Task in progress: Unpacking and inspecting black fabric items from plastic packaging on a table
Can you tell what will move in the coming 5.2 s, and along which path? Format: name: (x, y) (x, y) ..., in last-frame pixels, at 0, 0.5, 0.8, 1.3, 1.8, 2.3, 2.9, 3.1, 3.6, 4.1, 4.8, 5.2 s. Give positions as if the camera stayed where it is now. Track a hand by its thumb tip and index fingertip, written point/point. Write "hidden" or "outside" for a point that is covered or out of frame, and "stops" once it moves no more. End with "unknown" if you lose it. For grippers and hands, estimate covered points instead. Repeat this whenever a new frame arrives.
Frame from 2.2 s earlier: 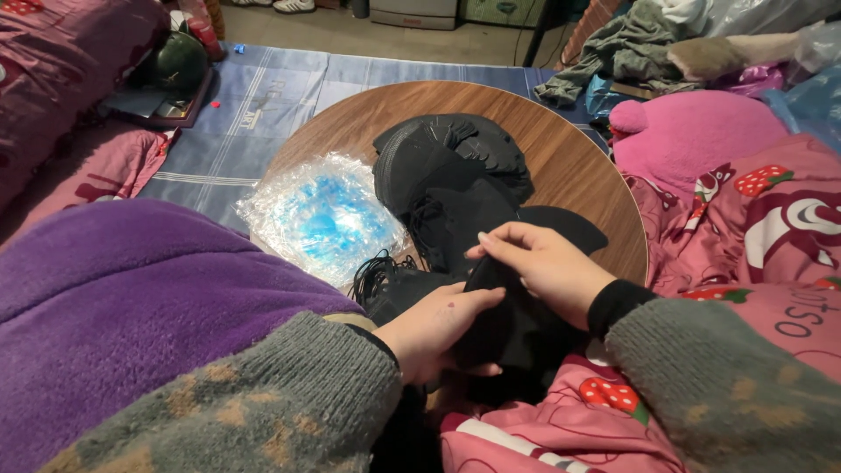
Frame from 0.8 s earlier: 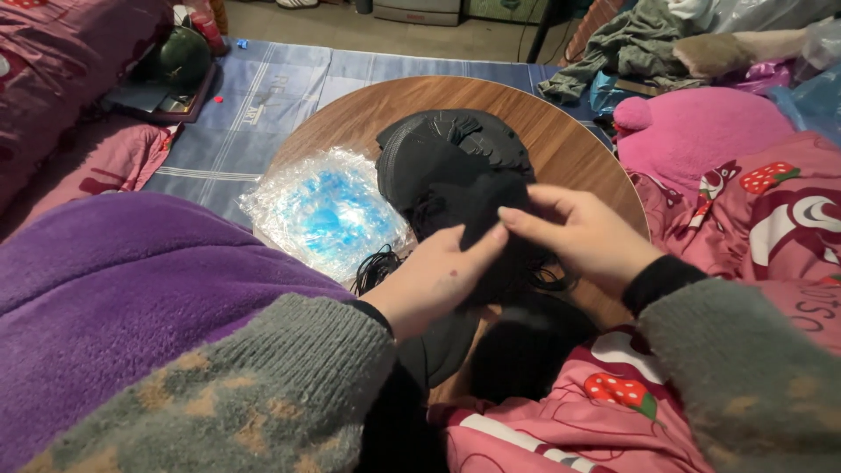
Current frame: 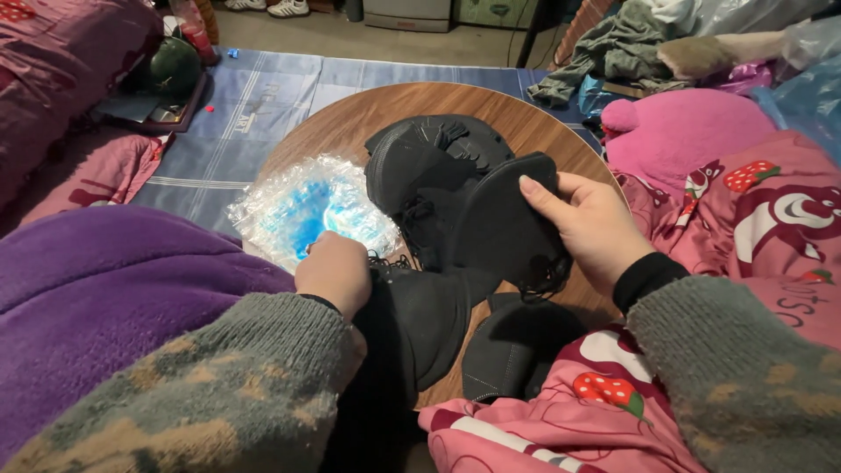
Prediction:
stack of black face masks: (507, 221) (507, 222) (505, 222) (513, 224) (510, 223) (508, 225) (505, 222) (487, 242) (472, 264) (503, 252) (529, 251) (529, 259)
clear plastic bag: hidden hidden hidden hidden hidden hidden (359, 216) (441, 159) (426, 161) (464, 210) (469, 227) (465, 242)
left hand: (363, 271)/(338, 267) (350, 270)/(344, 270) (345, 267)/(341, 268) (330, 270)/(317, 263) (340, 267)/(339, 271) (332, 252)/(333, 265) (370, 190)/(350, 205) (435, 211)/(421, 199) (435, 186)/(441, 190) (420, 132)/(431, 183) (453, 209)/(460, 140) (440, 186)/(448, 160)
right hand: (516, 178)/(512, 186) (515, 179)/(509, 189) (516, 179)/(511, 187) (524, 182)/(519, 189) (520, 179)/(513, 187) (520, 184)/(514, 190) (516, 182)/(507, 188) (501, 187)/(485, 188) (474, 241)/(466, 230) (489, 229)/(497, 224) (520, 203)/(506, 207) (511, 213)/(500, 214)

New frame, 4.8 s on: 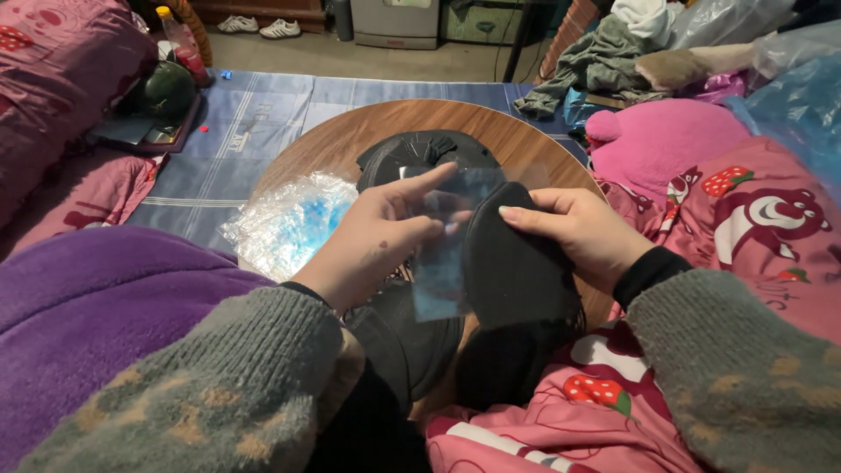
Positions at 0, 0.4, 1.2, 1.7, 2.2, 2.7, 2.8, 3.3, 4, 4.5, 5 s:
stack of black face masks: (515, 260) (516, 268) (514, 246) (513, 245) (513, 228) (513, 240) (513, 235) (513, 217) (511, 223) (498, 226) (511, 228)
clear plastic bag: (457, 239) (454, 253) (448, 236) (448, 233) (454, 209) (451, 217) (451, 211) (454, 211) (465, 212) (452, 210) (459, 223)
left hand: (440, 223)/(445, 156) (427, 201)/(435, 176) (411, 191)/(419, 168) (384, 186)/(400, 168) (425, 199)/(422, 155) (406, 180)/(409, 149) (403, 178)/(395, 144) (421, 215)/(425, 216) (441, 208)/(419, 186) (429, 209)/(414, 167) (422, 182)/(429, 179)
right hand: (505, 215)/(492, 218) (496, 224)/(487, 225) (504, 200)/(501, 205) (504, 196)/(503, 202) (517, 178)/(514, 187) (508, 191)/(505, 195) (509, 184)/(506, 190) (523, 180)/(522, 180) (511, 177)/(512, 187) (502, 181)/(502, 193) (514, 178)/(515, 189)

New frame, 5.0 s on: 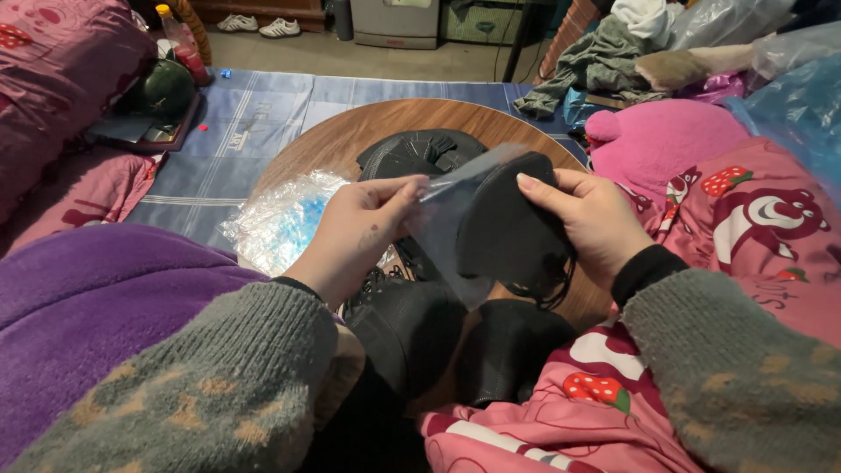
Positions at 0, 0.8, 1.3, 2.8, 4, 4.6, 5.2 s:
stack of black face masks: (513, 226) (527, 238) (513, 210) (493, 253) (493, 208) (502, 190) (481, 215)
clear plastic bag: (460, 221) (466, 245) (461, 194) (453, 188) (473, 192) (497, 184) (487, 211)
left hand: (424, 180)/(430, 177) (414, 191)/(436, 205) (401, 152)/(424, 152) (471, 211)/(482, 172) (507, 238)/(519, 204) (515, 230)/(522, 221) (449, 201)/(444, 223)
right hand: (515, 176)/(516, 187) (514, 198)/(520, 200) (508, 201)/(519, 190) (483, 203)/(477, 209) (496, 193)/(476, 186) (517, 191)/(520, 189) (481, 214)/(488, 203)

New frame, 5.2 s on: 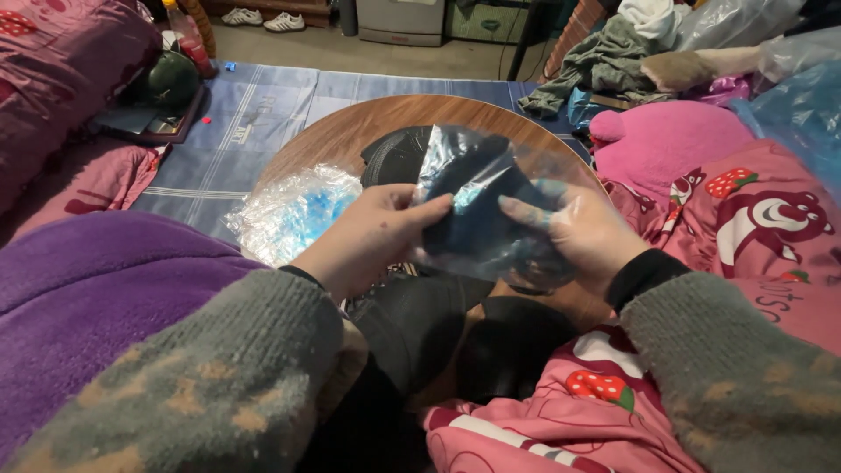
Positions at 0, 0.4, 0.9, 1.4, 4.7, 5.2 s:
stack of black face masks: (486, 210) (470, 216) (485, 252) (498, 237) hidden hidden
clear plastic bag: (493, 206) (489, 220) (494, 256) (514, 246) hidden hidden
left hand: (456, 195)/(449, 218) (481, 224)/(467, 238) (488, 269)/(469, 269) (488, 241)/(476, 250) (477, 271)/(456, 289) (463, 297)/(447, 305)
right hand: (487, 209)/(493, 199) (480, 212)/(488, 212) (516, 184)/(524, 151) (512, 192)/(518, 180) unknown

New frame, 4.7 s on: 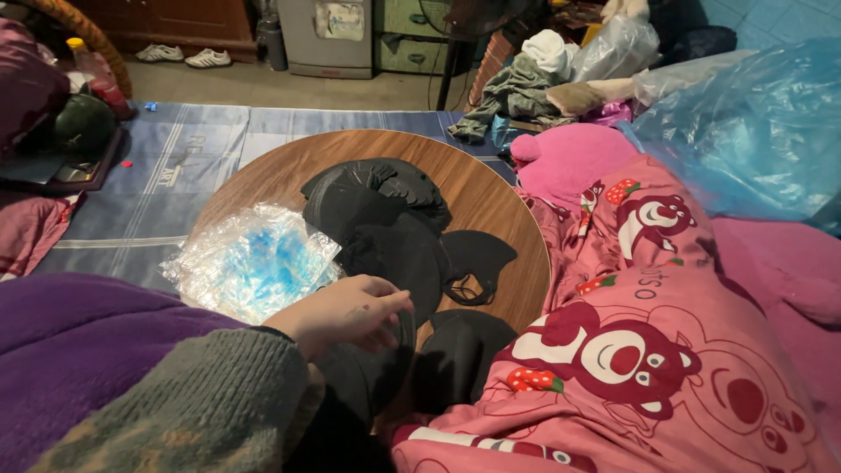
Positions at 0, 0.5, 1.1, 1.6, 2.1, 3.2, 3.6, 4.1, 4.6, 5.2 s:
left hand: (418, 291)/(403, 310) (409, 316)/(396, 326) (364, 357)/(347, 371) (377, 312)/(371, 318) (374, 280)/(366, 294) (381, 297)/(378, 305) (383, 297)/(380, 305) (384, 299)/(380, 308) (386, 292)/(378, 308) (359, 253)/(387, 303)

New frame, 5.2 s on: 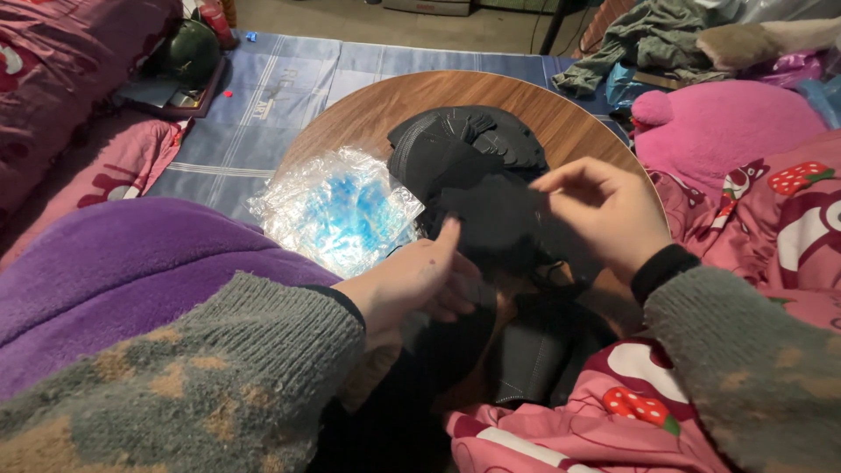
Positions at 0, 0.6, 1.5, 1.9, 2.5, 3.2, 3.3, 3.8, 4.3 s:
black face mask: (502, 223) (536, 166) (503, 261) (494, 266) stops
left hand: (458, 218)/(478, 278) (461, 228)/(491, 212) (507, 218)/(503, 252) (500, 231)/(492, 260) (488, 237)/(481, 263) (482, 239)/(473, 265) stops
right hand: (545, 200)/(539, 186) (579, 161)/(603, 125) (521, 233)/(518, 204) (547, 264)/(573, 235) (555, 281)/(576, 238) (590, 221)/(583, 212) (579, 233)/(579, 220) (555, 272)/(562, 242) (575, 276)/(569, 253)

